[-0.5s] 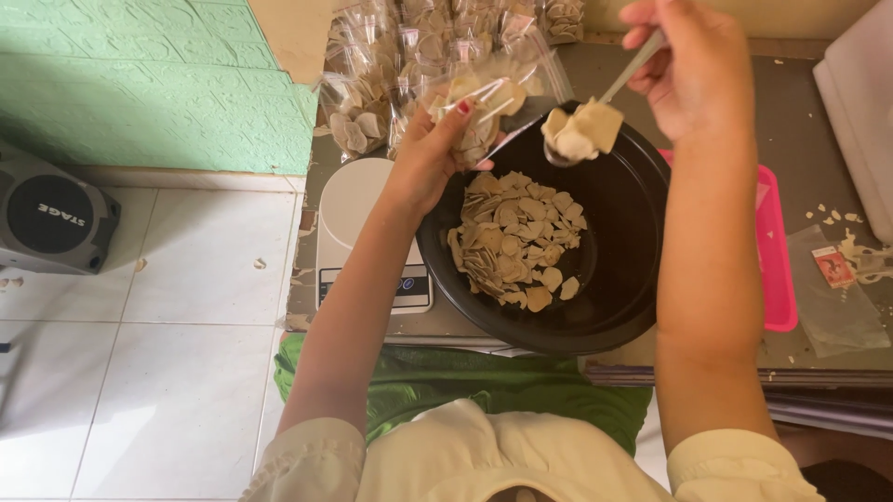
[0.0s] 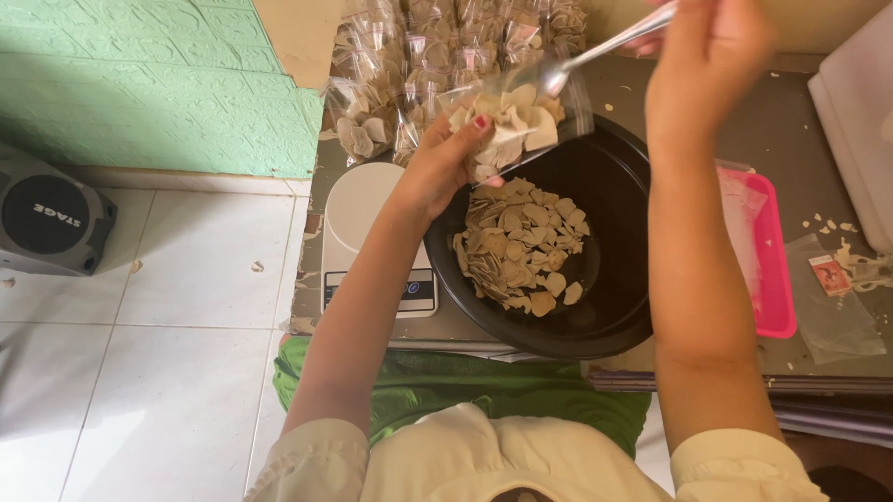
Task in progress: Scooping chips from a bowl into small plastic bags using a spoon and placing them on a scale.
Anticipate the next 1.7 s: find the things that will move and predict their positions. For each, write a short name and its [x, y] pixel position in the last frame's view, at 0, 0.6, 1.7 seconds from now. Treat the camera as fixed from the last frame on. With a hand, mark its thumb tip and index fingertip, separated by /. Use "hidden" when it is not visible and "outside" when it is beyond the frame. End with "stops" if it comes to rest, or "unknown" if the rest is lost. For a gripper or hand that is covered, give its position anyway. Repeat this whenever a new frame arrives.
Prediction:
metal spoon: [603, 49] [562, 150] [491, 190]
clear plastic bag of chips: [505, 114] [450, 85] [457, 100]
left hand: [486, 127]/[492, 103] [439, 99]/[457, 90] [452, 108]/[463, 99]
right hand: outside/[671, 16] [550, 100]/[546, 108] [484, 150]/[483, 171]

